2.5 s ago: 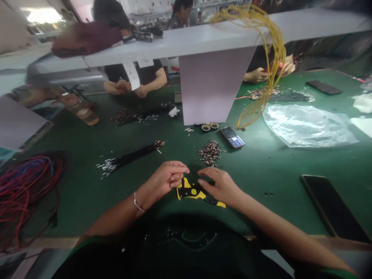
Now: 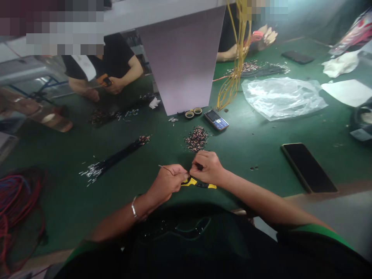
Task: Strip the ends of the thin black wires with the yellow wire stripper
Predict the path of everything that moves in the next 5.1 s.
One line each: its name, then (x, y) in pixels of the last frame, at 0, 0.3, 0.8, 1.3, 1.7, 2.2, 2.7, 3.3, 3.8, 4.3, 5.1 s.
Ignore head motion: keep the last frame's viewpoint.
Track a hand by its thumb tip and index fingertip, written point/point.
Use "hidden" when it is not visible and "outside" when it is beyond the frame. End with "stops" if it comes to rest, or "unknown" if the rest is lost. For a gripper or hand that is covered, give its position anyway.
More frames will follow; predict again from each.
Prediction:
yellow and black wire stripper: (194, 181) (194, 181) (194, 181) (194, 181) (194, 181) (187, 179) (202, 155) (200, 163) (197, 167) (196, 169) (195, 170)
thin black wire with white tip: (171, 170) (171, 170) (164, 164) (166, 164) (162, 162) (155, 158) (151, 155) (153, 154) (155, 154) stops
left hand: (193, 175)/(187, 178) (193, 177)/(188, 180) (186, 170)/(184, 175) (187, 173)/(188, 174) (184, 168)/(183, 170) (175, 160)/(176, 163) (171, 157)/(172, 158) (170, 162)/(171, 164) (170, 165)/(171, 167) (171, 168)/(171, 169) (172, 170)/(172, 169)
right hand: (197, 165)/(198, 171) (199, 162)/(201, 167) (197, 156)/(196, 157) (193, 162)/(195, 165) (194, 158)/(196, 161) (194, 184)/(187, 174) (205, 166)/(197, 160) (207, 183)/(188, 167) (205, 187)/(185, 174) (203, 190)/(183, 178) (194, 191)/(191, 188)

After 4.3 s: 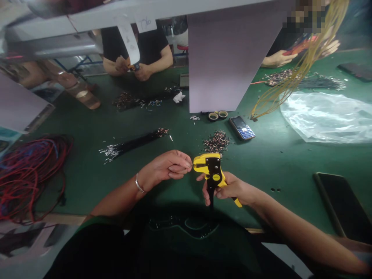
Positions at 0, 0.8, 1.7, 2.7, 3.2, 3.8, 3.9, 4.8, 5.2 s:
yellow and black wire stripper: (214, 175) (213, 176) (213, 179) (214, 179) (213, 176) (201, 177) (199, 180) (201, 183) (201, 183)
thin black wire with white tip: (177, 153) (177, 153) (176, 153) (175, 153) (175, 151) (165, 145) (166, 146) (183, 182) (187, 183)
left hand: (189, 167)/(189, 169) (190, 170)/(190, 169) (190, 173)/(188, 174) (188, 170)/(189, 169) (189, 168)/(188, 167) (185, 154)/(184, 156) (185, 152)/(183, 155) (191, 165)/(190, 173) (194, 170)/(195, 179)
right hand: (218, 198)/(199, 181) (210, 198)/(205, 193) (205, 197)/(209, 196) (204, 191)/(209, 190) (204, 188)/(210, 188) (208, 183)/(208, 176) (206, 184)/(206, 177) (202, 164)/(192, 163) (203, 166)/(199, 171)

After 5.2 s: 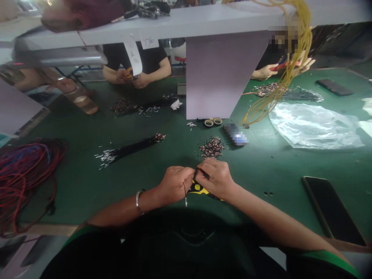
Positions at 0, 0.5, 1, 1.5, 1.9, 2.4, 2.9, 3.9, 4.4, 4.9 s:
thin black wire with white tip: (185, 187) (185, 186) (186, 187) (185, 186) (185, 186) (185, 186) (185, 185) (175, 169) (170, 162) (168, 158)
left hand: (191, 174)/(192, 183) (192, 176)/(193, 184) (192, 176)/(192, 186) (192, 176)/(191, 186) (192, 175)/(191, 186) (192, 175)/(191, 186) (192, 176)/(193, 185) (191, 169)/(191, 173) (191, 167)/(187, 170) (189, 162)/(187, 165)
right hand: (200, 170)/(196, 175) (203, 170)/(201, 176) (202, 169)/(202, 176) (203, 169)/(203, 176) (202, 168)/(203, 175) (203, 168)/(204, 175) (204, 168)/(204, 174) (203, 163)/(202, 171) (208, 169)/(205, 169) (206, 193)/(199, 180)

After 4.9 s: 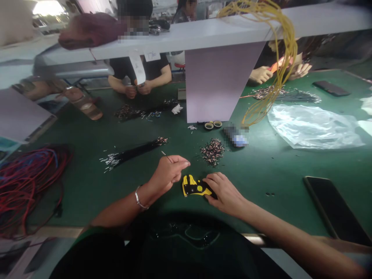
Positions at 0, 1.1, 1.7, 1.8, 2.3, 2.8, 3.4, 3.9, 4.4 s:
yellow and black wire stripper: (199, 188) (206, 158) (203, 162) (202, 161) (202, 158) (199, 157) (196, 159) (196, 164) (196, 165)
left hand: (191, 163)/(189, 166) (183, 156)/(185, 160) (185, 156)/(185, 159) (185, 156)/(184, 159) (187, 157)/(185, 160) (188, 159)/(186, 163) (189, 160)/(188, 163) (193, 168)/(192, 168) (196, 169)/(192, 172)
right hand: (208, 194)/(201, 181) (206, 172)/(200, 159) (202, 179)/(196, 164) (202, 183)/(195, 167) (201, 177)/(195, 163) (199, 177)/(192, 167) (201, 176)/(194, 165) (201, 175)/(197, 160) (202, 174)/(199, 166)

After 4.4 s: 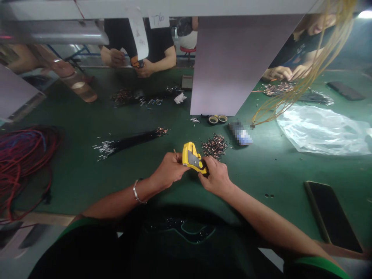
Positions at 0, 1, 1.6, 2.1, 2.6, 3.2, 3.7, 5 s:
yellow and black wire stripper: (197, 161) (199, 162) (203, 156) (206, 151) (208, 150) (205, 152) (196, 158) (191, 160)
thin black wire with white tip: (177, 157) (179, 156) (178, 155) (180, 145) (186, 145) (192, 149) (188, 146) (182, 148)
left hand: (197, 166)/(192, 168) (199, 166)/(191, 170) (194, 164)/(195, 161) (188, 155)/(193, 147) (189, 153)/(195, 154) (190, 156)/(198, 156) (188, 149)/(190, 152) (185, 155)/(185, 165)
right hand: (202, 171)/(200, 162) (202, 171)/(200, 165) (199, 168)/(201, 168) (201, 164)/(204, 164) (202, 164)/(206, 167) (199, 166)/(203, 173) (197, 169)/(200, 170) (198, 171)/(199, 170)

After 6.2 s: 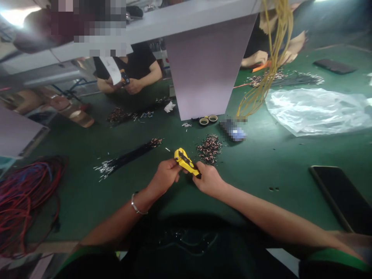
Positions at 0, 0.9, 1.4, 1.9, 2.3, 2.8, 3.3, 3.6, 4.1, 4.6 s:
yellow and black wire stripper: (188, 164) (185, 170) (185, 170) (192, 161) (203, 152) (223, 156) (219, 167) (211, 164) (205, 157) (212, 155)
thin black wire with white tip: (174, 157) (169, 167) (169, 170) (170, 170) (175, 165) (175, 165) (178, 172) (180, 173) (186, 179) (189, 174)
left hand: (183, 167)/(182, 173) (179, 174)/(178, 181) (177, 176)/(173, 185) (174, 178)/(174, 184) (178, 171)/(180, 171) (180, 168)/(181, 171) (181, 176)/(183, 176) (185, 176)/(186, 178) (196, 184)/(195, 187) (197, 181)/(197, 184)
right hand: (196, 176)/(196, 174) (196, 180)/(195, 177) (195, 180)/(194, 177) (198, 172)/(199, 171) (202, 170)/(198, 163) (219, 174)/(215, 163) (217, 185)/(213, 172) (211, 183)/(206, 171) (205, 179)/(197, 168) (210, 178)/(202, 166)

